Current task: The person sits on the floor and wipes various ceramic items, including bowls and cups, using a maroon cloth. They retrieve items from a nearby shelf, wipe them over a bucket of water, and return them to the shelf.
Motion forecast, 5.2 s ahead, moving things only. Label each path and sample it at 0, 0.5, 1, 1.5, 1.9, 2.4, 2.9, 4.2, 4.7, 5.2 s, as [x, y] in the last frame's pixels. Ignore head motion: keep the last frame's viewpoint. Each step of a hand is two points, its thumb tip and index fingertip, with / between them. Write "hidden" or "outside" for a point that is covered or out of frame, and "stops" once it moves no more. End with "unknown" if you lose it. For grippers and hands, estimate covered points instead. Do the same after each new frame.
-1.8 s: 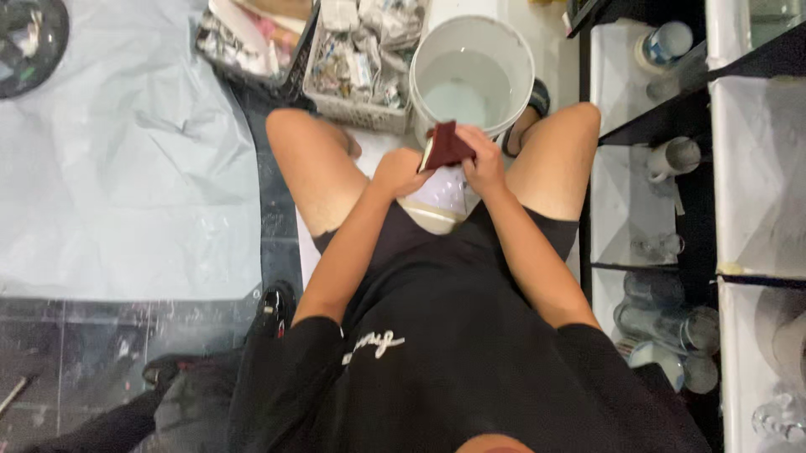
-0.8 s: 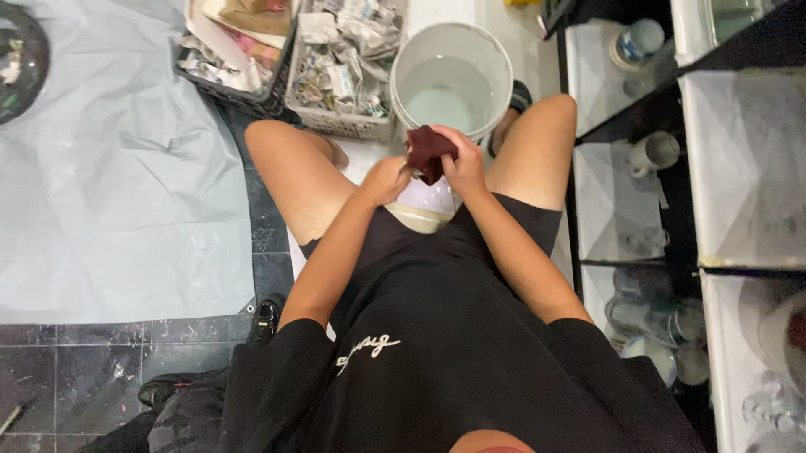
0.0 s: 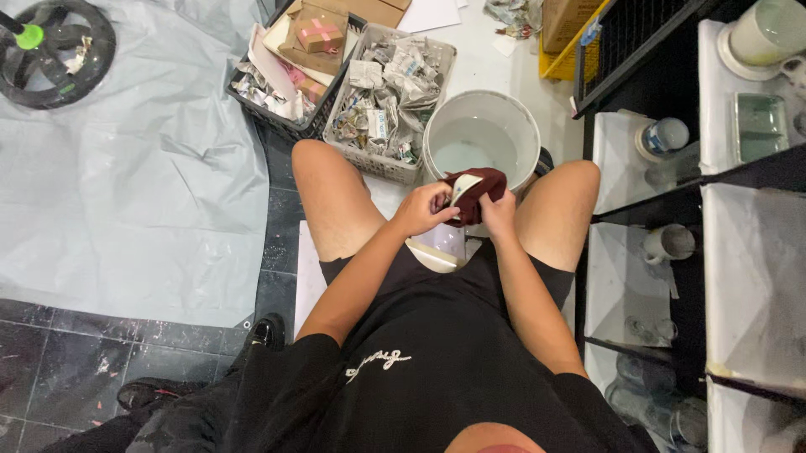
maroon cloth: [479, 194] [472, 200] [469, 183] [468, 142] [434, 165] [442, 177] [429, 179] [482, 123] [448, 156] [455, 167]
small white patterned bowl: [463, 190] [454, 194] [445, 191] [442, 190] [454, 178] [448, 182] [445, 167] [458, 197] [431, 165] [431, 184]
left hand: [457, 213]/[449, 198] [448, 199]/[446, 186] [427, 187]/[439, 188] [420, 183]/[436, 187] [419, 181]/[436, 177] [422, 180]/[432, 176] [417, 168]/[422, 170] [432, 187]/[443, 184] [418, 168]/[441, 164] [444, 186]/[439, 188]
right hand: [479, 187]/[481, 183] [467, 199]/[472, 194] [490, 177]/[483, 184] [471, 161]/[474, 144] [412, 192]/[421, 181] [430, 201]/[439, 187] [437, 193]/[431, 185] [498, 112]/[501, 99] [447, 224]/[435, 185] [467, 171]/[472, 161]

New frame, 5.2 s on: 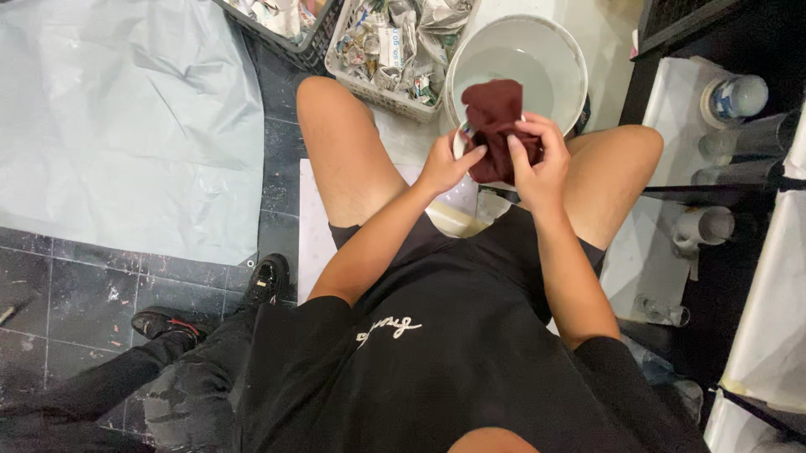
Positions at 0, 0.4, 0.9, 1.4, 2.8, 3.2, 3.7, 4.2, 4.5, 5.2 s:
maroon cloth: [496, 126] [519, 118] [505, 129] [483, 147] [496, 129] [484, 134] [485, 137] [475, 147] [471, 144] [481, 133]
small white patterned bowl: [462, 141] [442, 101] [453, 101] [448, 138] [467, 147] [454, 150] [450, 150] [446, 154] [443, 157] [446, 145]
left hand: [478, 145]/[470, 146] [449, 124]/[450, 116] [442, 132]/[454, 125] [456, 145]/[459, 149] [462, 156]/[467, 139] [457, 155]/[464, 155] [457, 156]/[451, 148] [449, 164]/[446, 171] [463, 156]/[450, 173] [458, 148]/[457, 151]
right hand: [513, 138]/[522, 126] [610, 115]/[617, 113] [587, 115]/[599, 109] [494, 151]/[497, 115] [513, 146]/[514, 116] [502, 145]/[503, 118] [504, 140]/[506, 118] [491, 149]/[493, 129] [481, 137]/[482, 120] [497, 135]/[499, 113]

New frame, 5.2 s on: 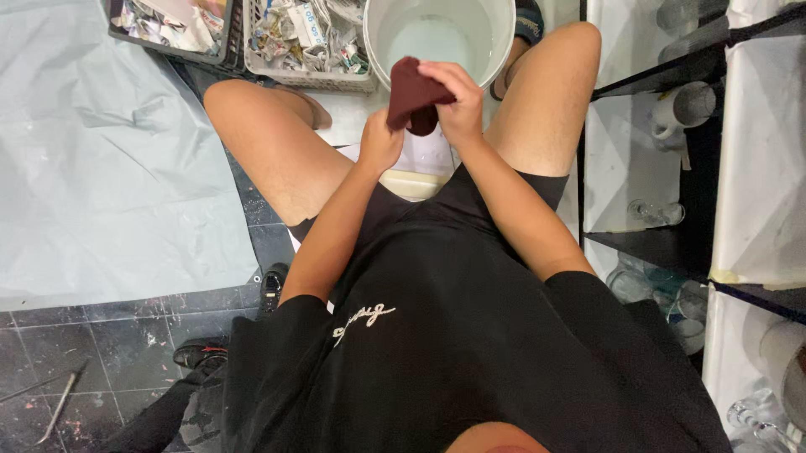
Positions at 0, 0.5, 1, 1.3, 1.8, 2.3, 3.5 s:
maroon cloth: [414, 94] [414, 87] [428, 84] [432, 91] [437, 96] [433, 88] [428, 87]
small white patterned bowl: [391, 117] [392, 107] [400, 116] [404, 122] [413, 108] [414, 89] [413, 105]
right hand: [433, 90]/[424, 67] [425, 80]/[422, 60] [447, 83]/[445, 62] [444, 81]/[448, 69] [446, 82]/[459, 86] [438, 85]/[438, 79] [439, 89]/[435, 68]

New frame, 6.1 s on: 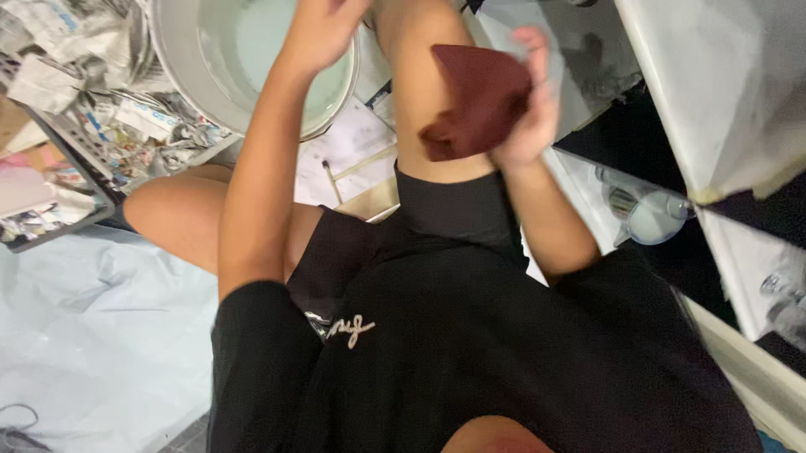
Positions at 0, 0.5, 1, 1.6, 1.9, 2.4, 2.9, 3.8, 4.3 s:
maroon cloth: [479, 101] [525, 52] [548, 31] [491, 215] [389, 225] [354, 46] outside [278, 89] [288, 120]
clear drinking glass: hidden hidden hidden [492, 165] [339, 209] [222, 63] [249, 50] [213, 104] [235, 108]
right hand: [536, 89]/[516, 47] outside outside [509, 188]/[516, 184] [388, 186]/[387, 183] outside outside [282, 55]/[259, 39] [285, 100]/[250, 54]

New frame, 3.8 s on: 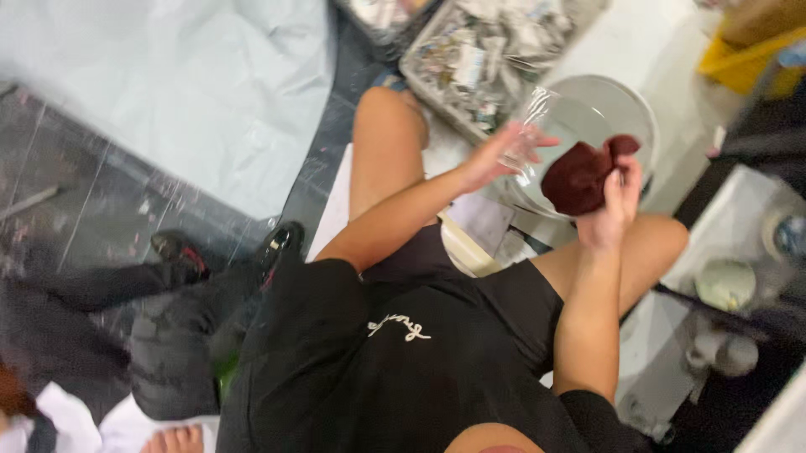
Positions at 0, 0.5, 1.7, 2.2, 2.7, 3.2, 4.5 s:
maroon cloth: [583, 175] [545, 181] [504, 141] [538, 168] [512, 188] [502, 207] [489, 206]
clear drinking glass: [529, 126] [523, 138] hidden [535, 143] [516, 170] [497, 176] [498, 171]
left hand: [513, 124]/[544, 136] [506, 127]/[534, 144] [519, 147]/[541, 128] [521, 170]/[523, 155] [516, 165]/[516, 152] [502, 186]/[485, 170] [495, 182]/[486, 171]
right hand: [617, 176]/[616, 158] [566, 178]/[589, 150] [511, 166]/[528, 128] [546, 168]/[552, 147] [509, 195]/[524, 165] [500, 208]/[503, 179] [490, 207]/[494, 179]

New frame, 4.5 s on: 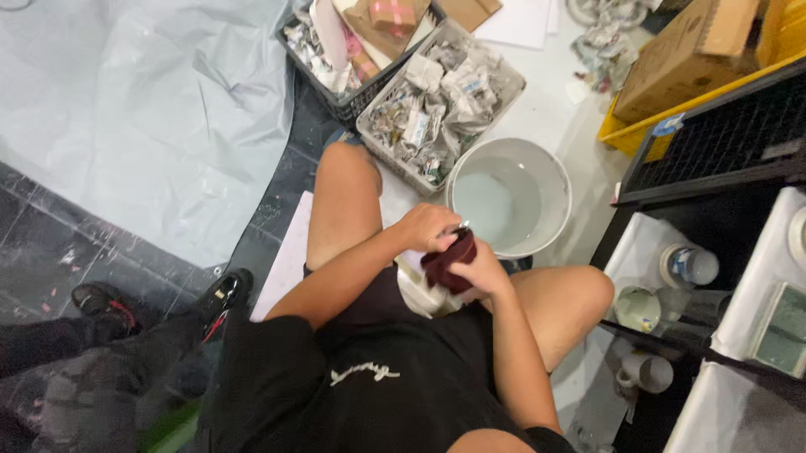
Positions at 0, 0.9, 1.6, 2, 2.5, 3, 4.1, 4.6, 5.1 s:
maroon cloth: [450, 263] [471, 252] [483, 221] [487, 221] [488, 220] [485, 233] [543, 204] [489, 223] [504, 222]
clear drinking glass: [457, 232] [467, 206] [479, 199] [465, 202] [479, 202] [458, 206] [489, 204] [475, 225] [477, 206]
left hand: [455, 242]/[446, 231] [467, 210]/[457, 203] [458, 184]/[448, 214] [466, 212]/[462, 203] [469, 189]/[459, 212] [465, 226]/[459, 213] [488, 225]/[490, 186] [470, 239]/[488, 209] [475, 220]/[484, 193]
right hand: [451, 265]/[453, 238] [483, 229]/[474, 215] [486, 215]/[497, 196] [506, 203]/[497, 203] [492, 219]/[503, 202] [504, 206]/[492, 210] [546, 225]/[541, 199] [488, 242]/[485, 228] [500, 225]/[496, 219]

